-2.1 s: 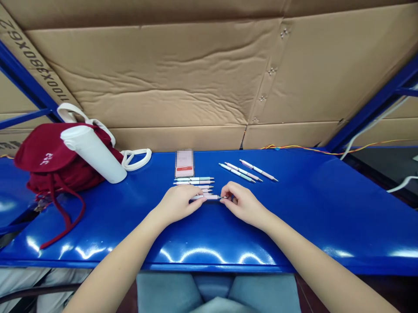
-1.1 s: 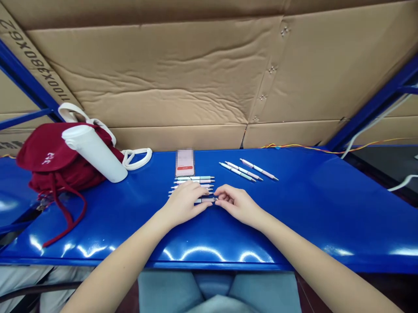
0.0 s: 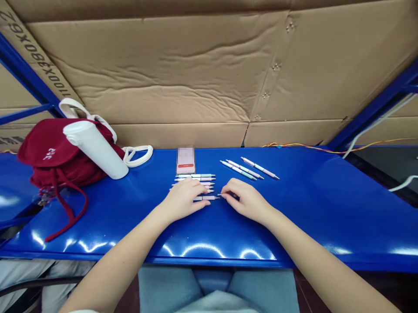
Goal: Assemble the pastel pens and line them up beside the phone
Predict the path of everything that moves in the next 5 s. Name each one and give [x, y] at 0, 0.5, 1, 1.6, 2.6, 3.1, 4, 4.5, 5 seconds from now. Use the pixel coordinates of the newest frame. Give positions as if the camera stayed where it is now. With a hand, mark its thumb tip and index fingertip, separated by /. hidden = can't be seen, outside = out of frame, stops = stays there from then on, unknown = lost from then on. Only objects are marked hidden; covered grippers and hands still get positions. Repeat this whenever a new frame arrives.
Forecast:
left hand: [209, 202]/[207, 195] [200, 194]/[198, 195] [201, 195]/[200, 195] [203, 196]/[201, 198] [201, 195]/[200, 194] [201, 195]/[200, 195] [201, 195]/[202, 194] [205, 196]/[208, 193] [204, 196]/[208, 192]
right hand: [225, 194]/[222, 196] [231, 189]/[228, 192] [227, 192]/[224, 194] [226, 191]/[224, 194] [230, 187]/[228, 188] [222, 190]/[221, 189] [221, 190]/[221, 194] [219, 191]/[221, 203] [220, 196]/[220, 196]

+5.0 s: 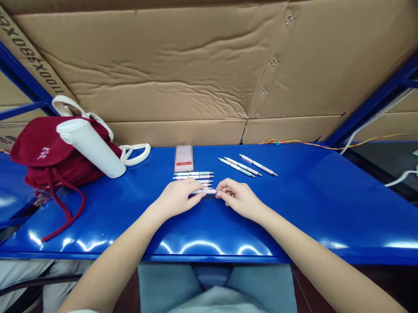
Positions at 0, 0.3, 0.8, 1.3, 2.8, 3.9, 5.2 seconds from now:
pink and white pen: [204, 191] [204, 191] [205, 190] [206, 193] [246, 159] [241, 163] [241, 163]
pink and white pen: [198, 186] [198, 186] [198, 186] [198, 186] [198, 186] [201, 207] [208, 195]
left hand: [203, 193]/[206, 189] [204, 193]/[207, 190] [203, 193]/[206, 190] [205, 195]/[207, 191] [194, 181]/[191, 172] [214, 207]/[206, 201] [203, 195]/[203, 193]
right hand: [218, 194]/[218, 193] [219, 189]/[220, 197] [220, 191]/[220, 192] [218, 193]/[218, 197] [263, 163]/[262, 165] [222, 201]/[213, 197] [224, 191]/[226, 201]

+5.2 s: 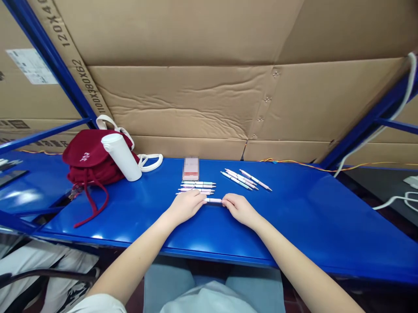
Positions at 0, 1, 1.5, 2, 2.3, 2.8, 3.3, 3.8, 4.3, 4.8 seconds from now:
left hand: [206, 201]/[206, 200] [206, 201]/[205, 200] [208, 203]/[201, 203] [207, 202]/[200, 203] [206, 201]/[198, 204] [205, 200]/[197, 202] [205, 200]/[199, 203] stops
right hand: [223, 200]/[225, 208] [220, 201]/[221, 200] [221, 202]/[220, 205] [222, 204]/[221, 204] [224, 202]/[223, 201] [227, 197]/[224, 197] [231, 194]/[224, 192] [232, 198]/[227, 196] [228, 195]/[228, 193] [237, 197]/[235, 197]

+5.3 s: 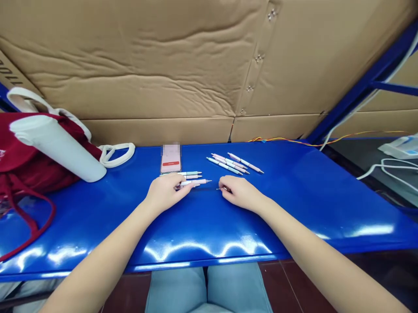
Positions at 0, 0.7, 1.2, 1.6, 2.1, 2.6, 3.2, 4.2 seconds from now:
left hand: [193, 183]/[186, 186] [190, 187]/[182, 190] [191, 187]/[182, 190] [192, 188]/[185, 190] [193, 189]/[188, 189] [194, 190]/[188, 191] [189, 191]/[192, 188] [190, 192]/[192, 191]
right hand: [225, 190]/[220, 192] [216, 186]/[214, 187] [216, 186]/[214, 189] [215, 188]/[213, 190] [214, 189]/[214, 187] [212, 191]/[211, 189] [211, 189]/[210, 187] [211, 189]/[211, 194]

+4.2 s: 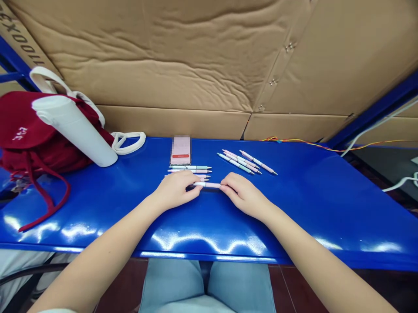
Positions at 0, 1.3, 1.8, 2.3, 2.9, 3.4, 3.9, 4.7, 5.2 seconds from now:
pink and white pen: [207, 184] [210, 186] [237, 167] stops
pink and white pen: [196, 176] [196, 176] [190, 180] [200, 188] [200, 192] [199, 192] [201, 190] stops
left hand: [200, 186]/[201, 185] [203, 187]/[205, 183] [193, 183]/[191, 181] [198, 187]/[199, 187] [207, 193]/[203, 190] [208, 194]/[205, 190] [200, 191]/[202, 192] [203, 191]/[204, 190] [200, 189]/[203, 188]
right hand: [221, 186]/[221, 191] [221, 188]/[220, 189] [244, 173]/[246, 176] [217, 189]/[213, 189] [214, 192]/[215, 197] [214, 193]/[216, 197] [218, 190]/[218, 192] [216, 192]/[214, 191] [221, 190]/[219, 190]

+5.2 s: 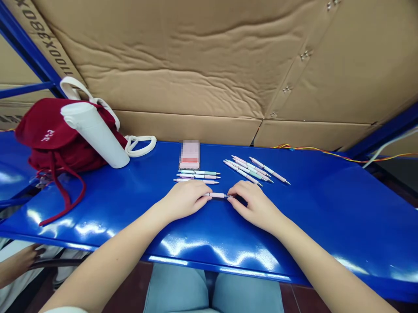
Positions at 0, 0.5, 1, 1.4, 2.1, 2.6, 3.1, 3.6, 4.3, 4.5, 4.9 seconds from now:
right hand: [231, 198]/[229, 198] [241, 194]/[236, 195] [235, 199]/[232, 201] [239, 194]/[235, 196] [238, 194]/[233, 193] [239, 192]/[234, 190] [238, 192]/[231, 190] [234, 193]/[232, 194] [237, 196]/[231, 186] [235, 198]/[229, 190] [235, 197]/[233, 199]

